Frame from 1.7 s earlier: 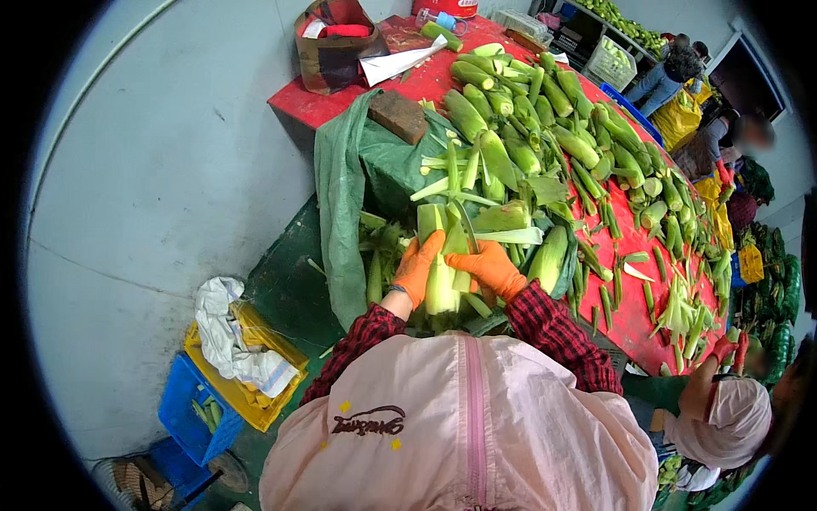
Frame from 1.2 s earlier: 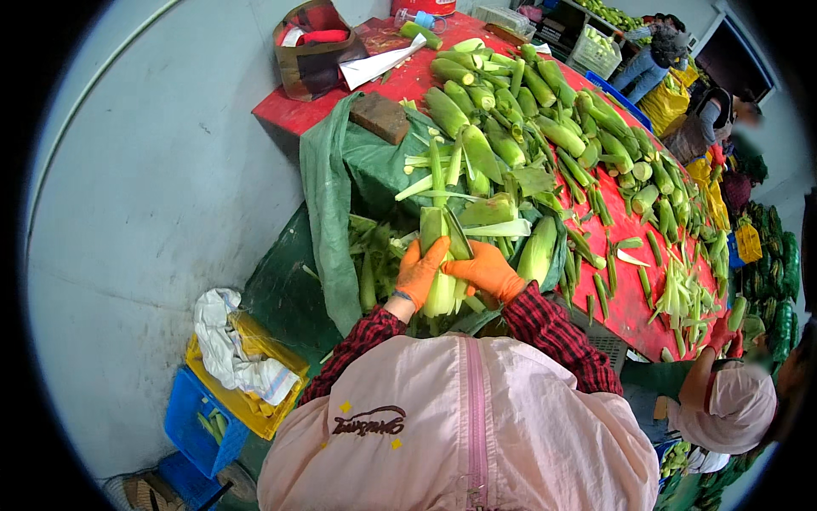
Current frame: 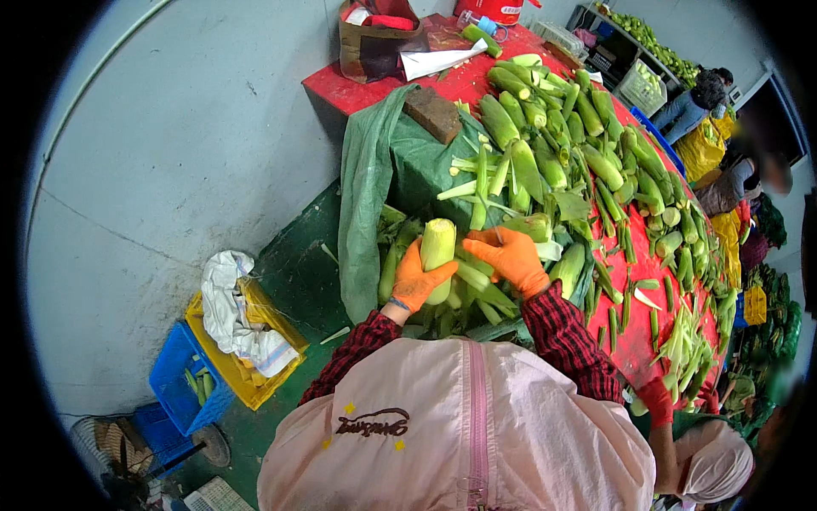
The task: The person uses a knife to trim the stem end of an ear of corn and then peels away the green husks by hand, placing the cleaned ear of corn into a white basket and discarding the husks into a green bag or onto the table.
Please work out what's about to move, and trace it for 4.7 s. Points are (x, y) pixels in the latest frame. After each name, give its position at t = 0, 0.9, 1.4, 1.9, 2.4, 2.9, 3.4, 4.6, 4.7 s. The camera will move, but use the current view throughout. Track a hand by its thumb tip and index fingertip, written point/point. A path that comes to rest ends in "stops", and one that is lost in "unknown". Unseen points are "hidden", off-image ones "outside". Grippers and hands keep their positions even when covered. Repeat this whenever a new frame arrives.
knife with wooden handle: hidden (516, 239) (519, 234) (480, 255) (466, 281) (627, 238) (584, 168) (462, 283) (461, 285)
ear of corn: (438, 259) (445, 267) (434, 256) (361, 301) (147, 391) hidden hidden hidden hidden
ear of corn: (603, 167) (603, 167) (603, 167) (603, 167) (603, 167) (603, 167) (583, 164) (437, 267) (437, 269)
left hand: (457, 266)/(437, 235) (427, 242)/(466, 236) (412, 212)/(451, 211) (327, 295)/(346, 286) (179, 314)/(184, 298) (510, 228)/(512, 222) (421, 278)/(413, 272) (421, 241)/(442, 240) (421, 242)/(442, 241)
right hand: (470, 244)/(482, 247) (505, 240)/(494, 258) (504, 231)/(492, 233) (470, 260)/(455, 273) (458, 307)/(441, 307) (628, 237)/(622, 233) (581, 179)/(592, 176) (475, 273)/(450, 233) (474, 277)/(451, 235)

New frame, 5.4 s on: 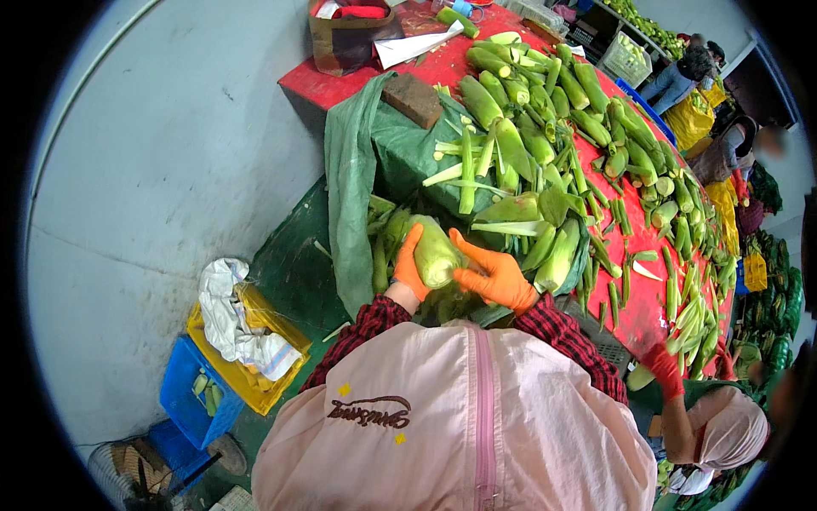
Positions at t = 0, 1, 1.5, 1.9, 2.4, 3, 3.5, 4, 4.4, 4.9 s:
knife with wooden handle: (470, 264) (462, 223) (487, 228) (489, 229) (505, 214) (524, 190) (544, 162) (615, 274) (636, 322) (603, 261)
ear of corn: (433, 252) (435, 246) (451, 255) (449, 248) (433, 252) (468, 257) (398, 256) (520, 282) (586, 352) hidden
left hand: (418, 227)/(443, 231) (416, 225)/(440, 226) (454, 235)/(457, 226) (458, 238)/(451, 222) (438, 246)/(438, 220) (466, 248)/(472, 226) (367, 237)/(412, 219) (521, 288)/(526, 244) (509, 256)/(513, 240) (457, 271)/(448, 258)
right hand: (460, 274)/(452, 242) (449, 234)/(449, 242) (475, 246)/(470, 249) (475, 248)/(471, 252) (485, 224)/(498, 206) (472, 238)/(485, 241) (489, 170)/(478, 184) (531, 270)/(535, 253) (620, 309)/(620, 305) (519, 156)/(532, 155)

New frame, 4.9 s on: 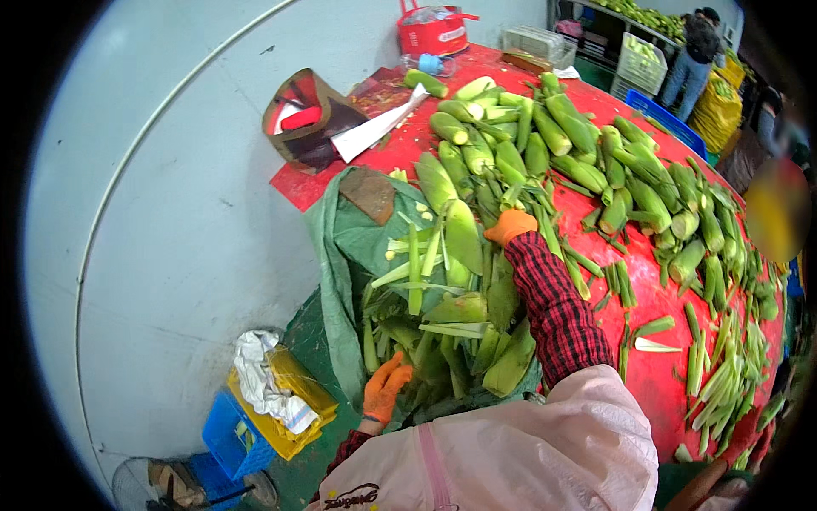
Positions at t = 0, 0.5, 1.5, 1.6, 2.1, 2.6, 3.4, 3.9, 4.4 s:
knife with wooden handle: (556, 364) (475, 286) (395, 359) (387, 364) (392, 351) (396, 339) (420, 349) (439, 316) hidden
ear of corn: (492, 204) (417, 291) (383, 364) (381, 363) (375, 374) (380, 362) (385, 355) (362, 364) (467, 428)
left hand: (402, 370)/(402, 354) (375, 306)/(400, 290) (365, 334)/(394, 337) (365, 334)/(392, 337) (364, 345)/(394, 347) (377, 339)/(391, 338) (398, 349)/(396, 327) (352, 349)/(374, 330) (414, 358)/(435, 334)
right hand: (486, 231)/(507, 224) (447, 284)/(446, 296) (392, 378)/(393, 347) (384, 377)/(385, 342) (417, 305)/(416, 299) (375, 359)/(391, 355) (405, 357)/(405, 356) (422, 327)/(435, 316) (495, 423)/(511, 400)

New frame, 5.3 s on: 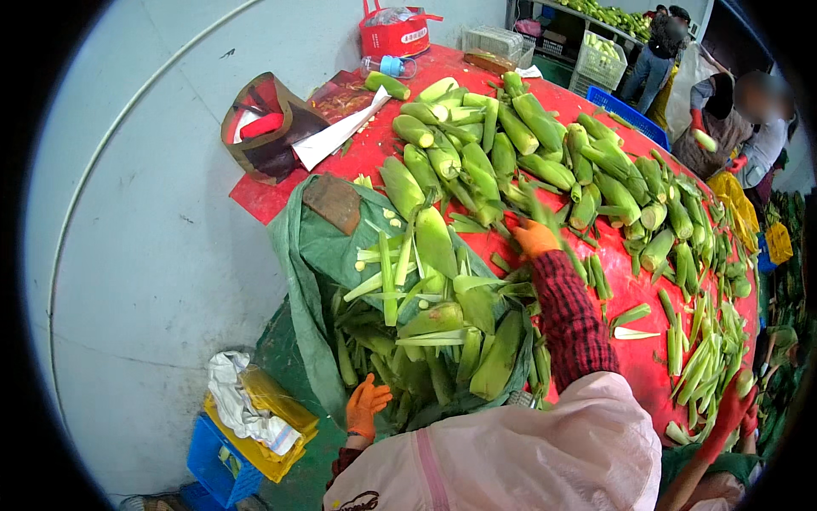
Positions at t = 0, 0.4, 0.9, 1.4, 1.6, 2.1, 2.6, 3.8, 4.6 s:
knife with wooden handle: hidden (496, 194) (498, 270) (436, 402) (409, 405) (346, 408) (369, 399) hidden (386, 362)
ear of corn: (480, 174) (484, 172) (443, 254) (351, 387) (350, 377) (328, 385) (347, 382) (360, 407) (362, 387)
left hand: (368, 384)/(372, 375) (383, 390)/(384, 379) (396, 336)/(376, 293) (360, 357)/(374, 347) (339, 352)/(362, 347) (311, 367)/(333, 355) (330, 360)/(353, 353) (350, 380)/(381, 378) (364, 371)/(371, 356)
right hand: (514, 227)/(517, 222) (490, 203)/(502, 203) (473, 269)/(476, 291) (414, 414)/(406, 393) (397, 393)/(365, 360) (347, 407)/(319, 379) (384, 388)/(345, 362) (390, 327)/(389, 329) (372, 386)/(382, 380)

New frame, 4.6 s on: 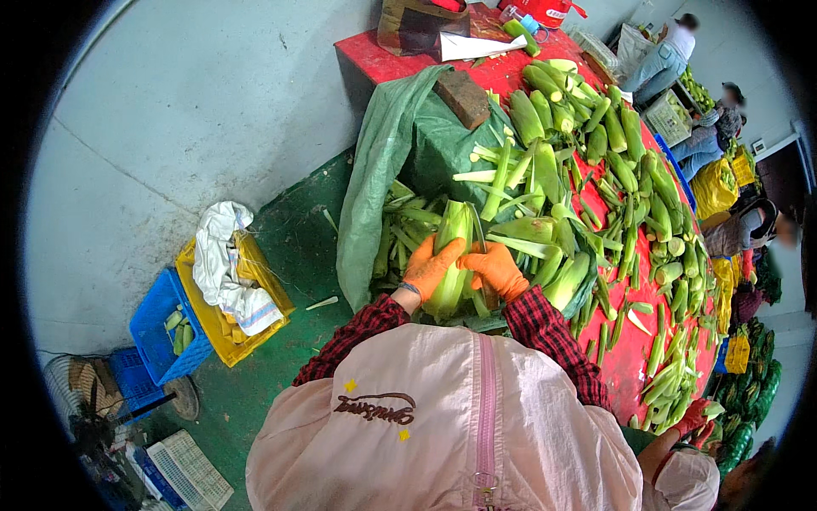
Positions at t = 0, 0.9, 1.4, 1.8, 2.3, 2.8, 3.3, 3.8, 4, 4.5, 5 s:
knife with wooden handle: (481, 243) (470, 232) (470, 216) (470, 203) (514, 200) (566, 197) (613, 286) (632, 337) hidden hidden hidden
ear of corn: (451, 259) (442, 250) (406, 236) (402, 233) (468, 254) (389, 233) (472, 267) (572, 373) hidden hidden hidden
bunch of green husks: hidden hidden hidden hidden hidden hidden hidden (624, 250) (624, 250) (612, 205) (604, 155)
left hand: (459, 243)/(454, 237) (430, 234)/(440, 227) (411, 228)/(412, 218) (412, 249)/(404, 214) (478, 272)/(484, 242) (385, 215)/(400, 211) (479, 282)/(484, 249) (503, 259)/(510, 250) (529, 207)/(528, 188) (604, 206)/(591, 187) (569, 169)/(568, 155)
right hand: (461, 261)/(462, 261) (457, 250)/(456, 249) (457, 242)/(454, 242) (441, 219)/(455, 198) (467, 245)/(492, 223) (521, 176)/(513, 176) (477, 256)/(487, 232) (623, 327)/(622, 330) (641, 328)/(629, 340) (605, 213)/(593, 228) (589, 175)/(585, 169)

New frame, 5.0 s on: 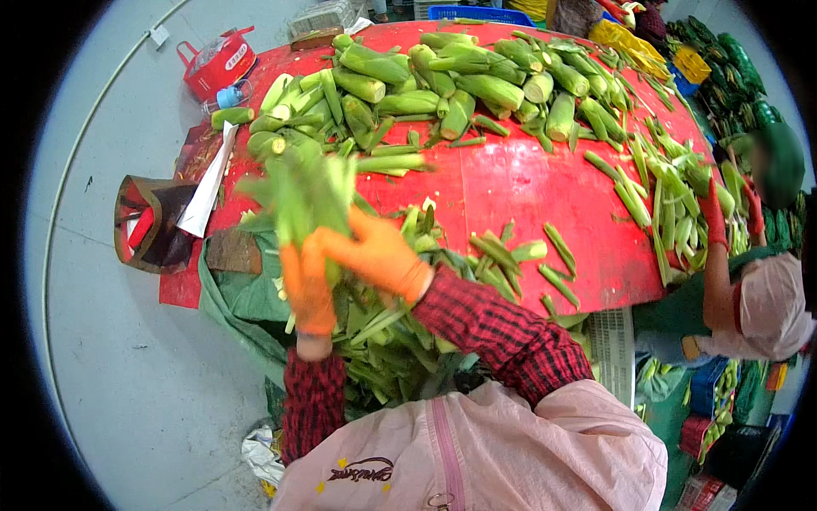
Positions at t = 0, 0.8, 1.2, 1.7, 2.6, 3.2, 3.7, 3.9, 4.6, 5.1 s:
knife with wooden handle: hidden hidden (505, 242) hidden hidden hidden (381, 283) (388, 357) (352, 397) (355, 396)
small bunch of husks and stems: (517, 262) (532, 262) (503, 238) (308, 324) hidden hidden hidden hidden hidden hidden
ear of corn: hidden hidden hidden hidden hidden (288, 141) (362, 361) (350, 392) (330, 385) (342, 390)
left hand: (312, 249)/(306, 225) (500, 308)/(528, 256) (487, 237)/(494, 207) (312, 317)/(297, 270) (310, 270)/(292, 259) (314, 273)/(294, 261) (312, 338)/(342, 307) (313, 406)/(364, 370) (301, 383)/(313, 368) (316, 384)/(330, 373)
right hand: (323, 239)/(331, 212) (571, 250)/(578, 263) (498, 225)/(488, 237) (314, 322)/(315, 275) (325, 141)/(335, 129) (285, 139)/(302, 146) (361, 310)/(365, 323) (352, 339)/(349, 355) (357, 382)/(306, 373) (363, 383)/(316, 373)

